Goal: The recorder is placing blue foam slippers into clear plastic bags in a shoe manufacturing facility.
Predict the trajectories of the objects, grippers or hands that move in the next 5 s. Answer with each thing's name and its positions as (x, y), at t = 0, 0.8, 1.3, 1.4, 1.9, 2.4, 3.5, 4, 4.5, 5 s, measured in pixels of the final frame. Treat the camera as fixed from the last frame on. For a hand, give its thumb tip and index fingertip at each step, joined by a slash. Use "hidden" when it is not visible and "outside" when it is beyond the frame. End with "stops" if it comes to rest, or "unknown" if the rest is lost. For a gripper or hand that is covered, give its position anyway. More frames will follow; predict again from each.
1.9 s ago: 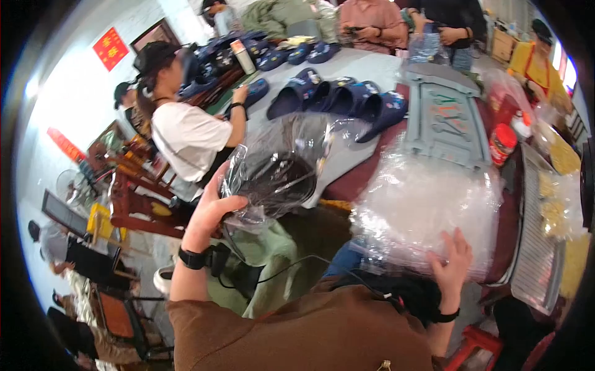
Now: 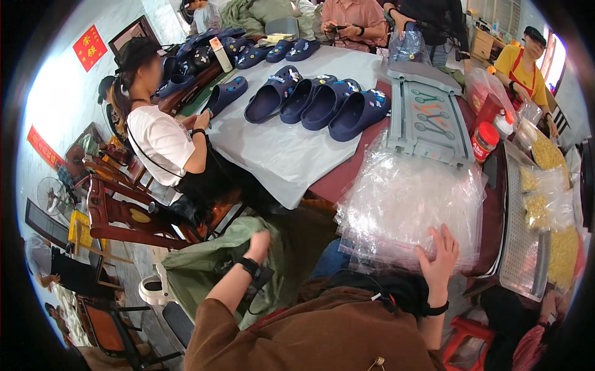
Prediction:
pair of blue foam slippers: (344, 109) (344, 109) (344, 109) (344, 109) (344, 109) (374, 114) (395, 129) (468, 190) (457, 204) (455, 206)
green woven sack: (223, 269) (307, 242) stops
left hand: (274, 240)/(274, 237) (312, 238)/(295, 245) (370, 238)/(366, 223) (380, 216)/(376, 201) (370, 139)/(359, 119) (368, 128)/(371, 118) (370, 173)/(378, 143) (431, 222)/(445, 195) (423, 243)/(441, 213) (409, 221)/(415, 186)
right hand: (424, 252)/(439, 233) (427, 254)/(444, 239) (425, 254)/(441, 238) (425, 254)/(441, 238) (425, 254)/(442, 238) (424, 256)/(442, 241) (427, 256)/(445, 239) (441, 251)/(471, 229) (443, 252)/(467, 237) (455, 256)/(467, 241)

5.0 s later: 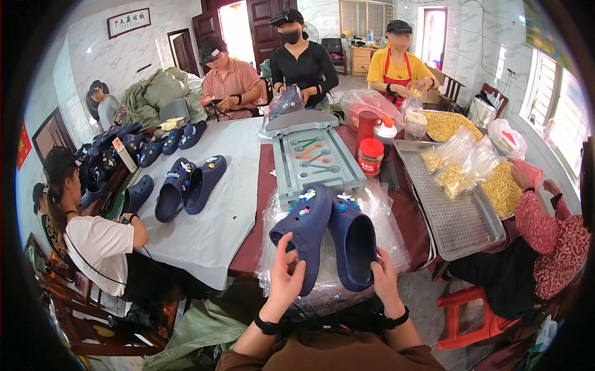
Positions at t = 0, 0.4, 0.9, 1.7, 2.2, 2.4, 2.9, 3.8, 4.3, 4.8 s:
pair of blue foam slippers: (327, 237) (343, 233) (345, 238) (344, 233) (341, 229) (338, 228) (356, 229) (382, 236) (401, 227) (350, 267)
clear plastic bag: hidden hidden hidden hidden hidden hidden hidden (313, 250) (281, 166) (278, 196)
left hand: (304, 264)/(292, 234) (319, 266)/(309, 236) (332, 266)/(320, 235) (335, 263)/(320, 235) (339, 263)/(323, 235) (338, 266)/(323, 237) (345, 280)/(343, 252) (299, 243)/(302, 238) (270, 208)/(279, 205) (303, 198)/(308, 196)
right hand: (371, 264)/(374, 246) (368, 264)/(368, 245) (365, 268)/(364, 251) (358, 266)/(379, 234) (337, 277)/(381, 238) (336, 278)/(382, 240) (376, 267)/(401, 234) (425, 288)/(426, 244) (435, 288)/(435, 248) (419, 309)/(409, 255)

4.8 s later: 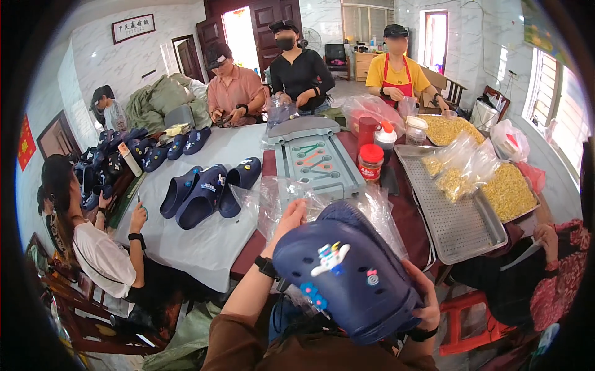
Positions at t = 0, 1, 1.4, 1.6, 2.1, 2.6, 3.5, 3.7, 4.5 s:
pair of blue foam slippers: (346, 271) (340, 273) (350, 267) (346, 268) (348, 255) (339, 251) (345, 249) (349, 247) (348, 244)
clear plastic bag: (279, 202) (257, 209) (261, 198) (270, 199) (308, 194) (308, 208) (326, 208) (336, 211) (330, 215)
left hand: (303, 204)/(308, 202) (300, 212)/(296, 200) (309, 235)/(309, 212) (319, 238)/(320, 213) (333, 254)/(343, 230) (342, 269)/(355, 248) (322, 278)/(300, 238) (329, 279)/(313, 243) (317, 268)/(315, 254)
right hand: (415, 312)/(407, 260) (377, 319)/(372, 280) (374, 309)/(383, 267) (370, 309)/(379, 267) (377, 298)/(393, 257) (363, 302)/(379, 264) (379, 289)/(389, 255) (377, 287)/(391, 254) (380, 284)/(388, 255)

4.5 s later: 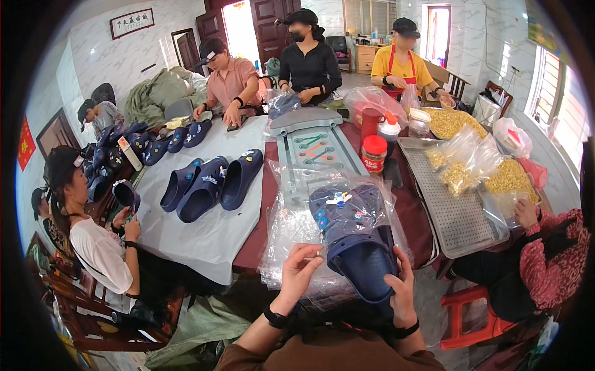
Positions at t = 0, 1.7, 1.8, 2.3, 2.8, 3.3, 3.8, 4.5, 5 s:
pair of blue foam slippers: (353, 237) (353, 240) (353, 241) (350, 241) (351, 243) (349, 242) (351, 240) (343, 234) (341, 231)
left hand: (322, 260)/(320, 246) (314, 263)/(315, 262) (315, 264)/(315, 262) (313, 257)/(313, 257) (318, 259)/(315, 258) (324, 260)/(310, 264) (323, 261)/(317, 262) (303, 237)/(300, 234) (353, 295)/(323, 246)
right hand: (385, 277)/(393, 247) (369, 283)/(389, 251) (368, 283)/(389, 251) (366, 284)/(386, 252) (364, 283)/(386, 252) (362, 285)/(383, 253) (360, 283)/(384, 253) (326, 283)/(354, 248) (379, 252)/(388, 234)

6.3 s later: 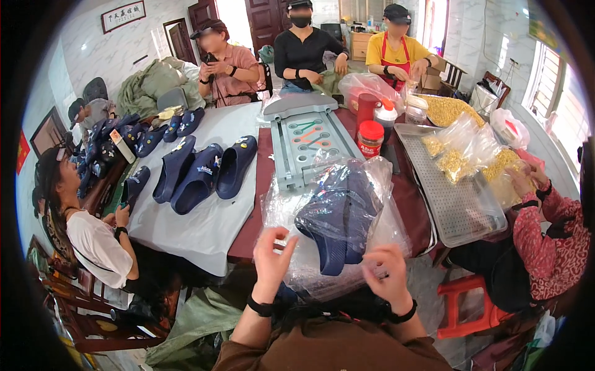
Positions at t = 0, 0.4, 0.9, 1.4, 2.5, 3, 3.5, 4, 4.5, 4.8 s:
pair of blue foam slippers: (338, 215) (340, 215) (345, 210) (330, 212) (329, 222) (326, 218) (324, 218) (324, 216) (330, 214) (330, 214)
clear plastic bag: (338, 199) (338, 200) (344, 200) (329, 203) (326, 212) (325, 210) (324, 211) (323, 206) (325, 211) (325, 214)
left hand: (301, 244)/(291, 227) (298, 225)/(295, 216) (311, 245)/(310, 242) (282, 243)/(285, 239) (301, 270)/(301, 262) (328, 282)/(313, 266) (325, 279)/(297, 253) (315, 276)/(300, 243) (312, 265)/(306, 248) (299, 267)/(295, 268)
right hand: (365, 266)/(364, 257) (334, 278)/(324, 263) (346, 266)/(356, 252) (340, 269)/(349, 252) (372, 249)/(370, 243) (355, 265)/(360, 240) (359, 264)/(370, 240) (329, 281)/(354, 234) (339, 273)/(364, 231) (343, 269)/(369, 229)

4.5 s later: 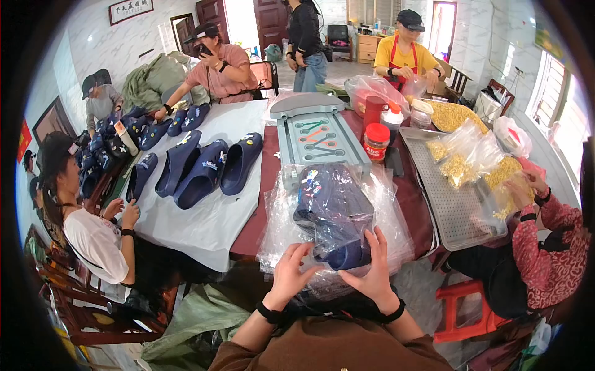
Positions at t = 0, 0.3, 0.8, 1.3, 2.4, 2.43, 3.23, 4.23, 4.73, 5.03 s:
pair of blue foam slippers: (335, 213) (335, 213) (336, 214) (332, 217) (325, 216) (325, 217) (327, 218) (319, 220) (313, 222) (312, 224)
clear plastic bag: (332, 210) (331, 213) (332, 214) (330, 215) (325, 215) (325, 215) (325, 216) (319, 218) (313, 220) (313, 222)
left hand: (316, 263)/(310, 246) (303, 265)/(298, 266) (304, 268)/(302, 251) (318, 281)/(301, 258) (327, 278)/(302, 251) (327, 278)/(302, 252) (304, 265)/(300, 268) (336, 284)/(286, 240) (323, 281)/(276, 240) (315, 278)/(278, 246)
right hand: (342, 272)/(369, 231) (347, 268)/(374, 229) (345, 270)/(372, 231) (341, 274)/(364, 236) (344, 272)/(359, 242) (344, 272)/(360, 242) (335, 275)/(362, 237) (336, 293)/(346, 242) (318, 315)/(332, 252) (329, 287)/(331, 261)

